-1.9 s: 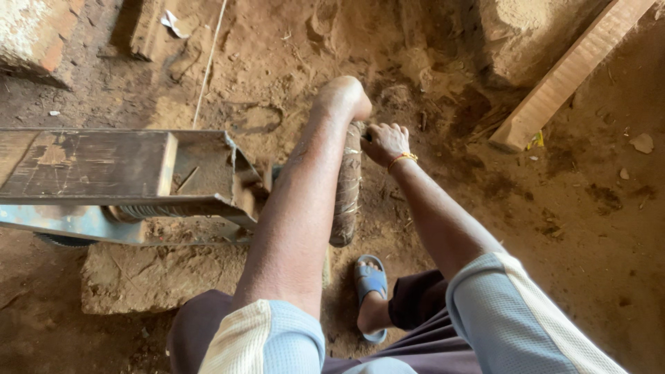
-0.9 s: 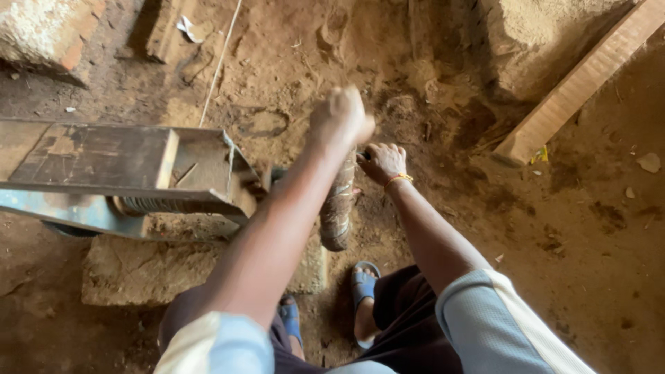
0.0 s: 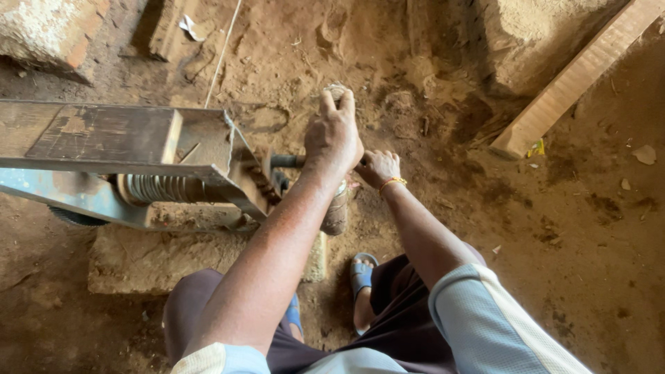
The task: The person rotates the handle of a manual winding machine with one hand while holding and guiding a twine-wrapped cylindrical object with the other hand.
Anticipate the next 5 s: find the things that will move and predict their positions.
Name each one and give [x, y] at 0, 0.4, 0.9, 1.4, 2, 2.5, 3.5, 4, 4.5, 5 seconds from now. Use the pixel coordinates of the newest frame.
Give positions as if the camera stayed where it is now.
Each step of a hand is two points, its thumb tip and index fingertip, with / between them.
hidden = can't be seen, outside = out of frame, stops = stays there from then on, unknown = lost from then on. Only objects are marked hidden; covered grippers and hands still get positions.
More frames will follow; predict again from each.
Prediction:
twine-wrapped handwheel with crank handle: [335, 164] [334, 162] [335, 163] [335, 162] [332, 160] [334, 161] [338, 162] [339, 160] [343, 158] [347, 157]
left hand: [344, 134]/[342, 88] [345, 123]/[344, 93] [348, 114]/[344, 93] [344, 132]/[336, 97] [337, 153]/[331, 103] [338, 132]/[328, 93] [345, 117]/[339, 98] [347, 112]/[339, 99] [349, 108]/[341, 101] [354, 105]/[347, 97]
right hand: [351, 164]/[361, 162] [348, 167]/[362, 168] [352, 173]/[361, 174] [348, 177]/[359, 176] [349, 186]/[358, 188] [350, 196]/[361, 194] [351, 208]/[360, 203] [350, 212]/[361, 208] [353, 216]/[364, 213] [351, 206]/[376, 156]

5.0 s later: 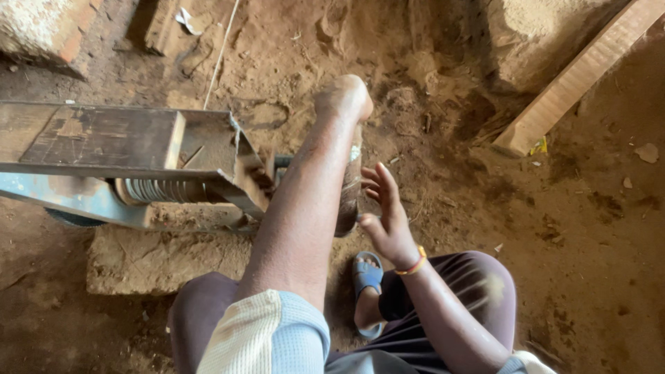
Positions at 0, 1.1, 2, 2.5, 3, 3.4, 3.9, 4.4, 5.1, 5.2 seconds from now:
twine-wrapped handwheel with crank handle: [349, 162] [338, 165] [336, 168] [339, 168] stops
left hand: [356, 109]/[348, 100] [303, 180]/[310, 174] [350, 240]/[339, 208] [350, 240]/[340, 212] [351, 239]/[340, 217] [350, 237]/[341, 218] [341, 239]/[341, 219] [336, 231]/[350, 210] stops
right hand: [356, 217]/[381, 164] [322, 177]/[355, 116] [319, 166]/[346, 103] [322, 154]/[349, 96] [323, 135]/[348, 86] [323, 126]/[347, 83] [323, 122]/[344, 83] [322, 116]/[342, 82] [326, 106]/[332, 96] [325, 109]/[332, 101]

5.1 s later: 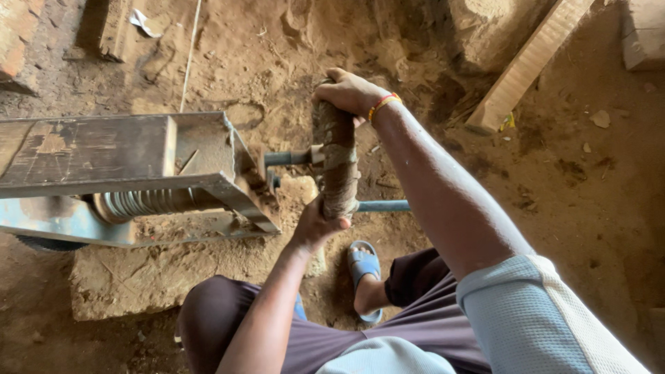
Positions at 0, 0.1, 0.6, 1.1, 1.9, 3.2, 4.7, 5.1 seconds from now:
left hand: [343, 222]/[348, 198] [345, 222]/[349, 196] [346, 220]/[344, 197] [347, 205]/[347, 203] [354, 226]/[318, 181] [354, 219]/[344, 208] [339, 210]/[342, 204] [336, 205]/[344, 196]
right hand: [315, 94]/[318, 85] [315, 98]/[320, 89] [299, 134]/[306, 96] [312, 109]/[307, 93] [312, 104]/[301, 95] [303, 89]/[302, 91] [314, 109]/[307, 98] [311, 101]/[306, 96]

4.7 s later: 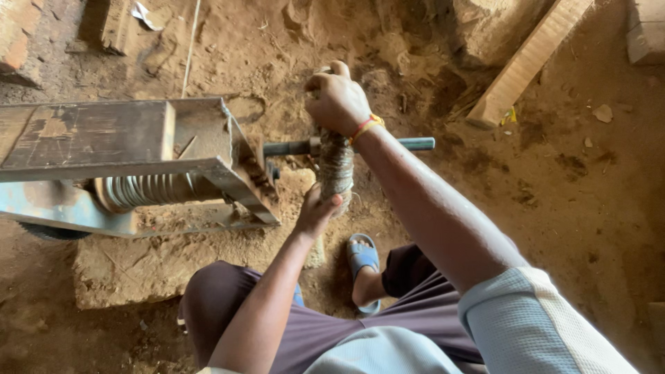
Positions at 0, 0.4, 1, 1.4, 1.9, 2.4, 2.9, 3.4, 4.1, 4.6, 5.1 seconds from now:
left hand: [338, 199]/[342, 195] [335, 194]/[344, 187] [335, 208]/[336, 179] [335, 197]/[338, 179] [336, 204]/[342, 180] [336, 205]/[339, 186] [336, 200]/[344, 193] [345, 203]/[346, 188] [352, 207]/[343, 184] [353, 199]/[338, 176] [355, 201]/[340, 182]
right hand: [315, 100]/[307, 89] [311, 93]/[307, 88] [312, 91]/[306, 88] [310, 87]/[307, 87] [313, 88]/[318, 88] [315, 65]/[332, 67] [351, 80]/[368, 88] [350, 65]/[365, 71] [346, 58]/[361, 68] stops

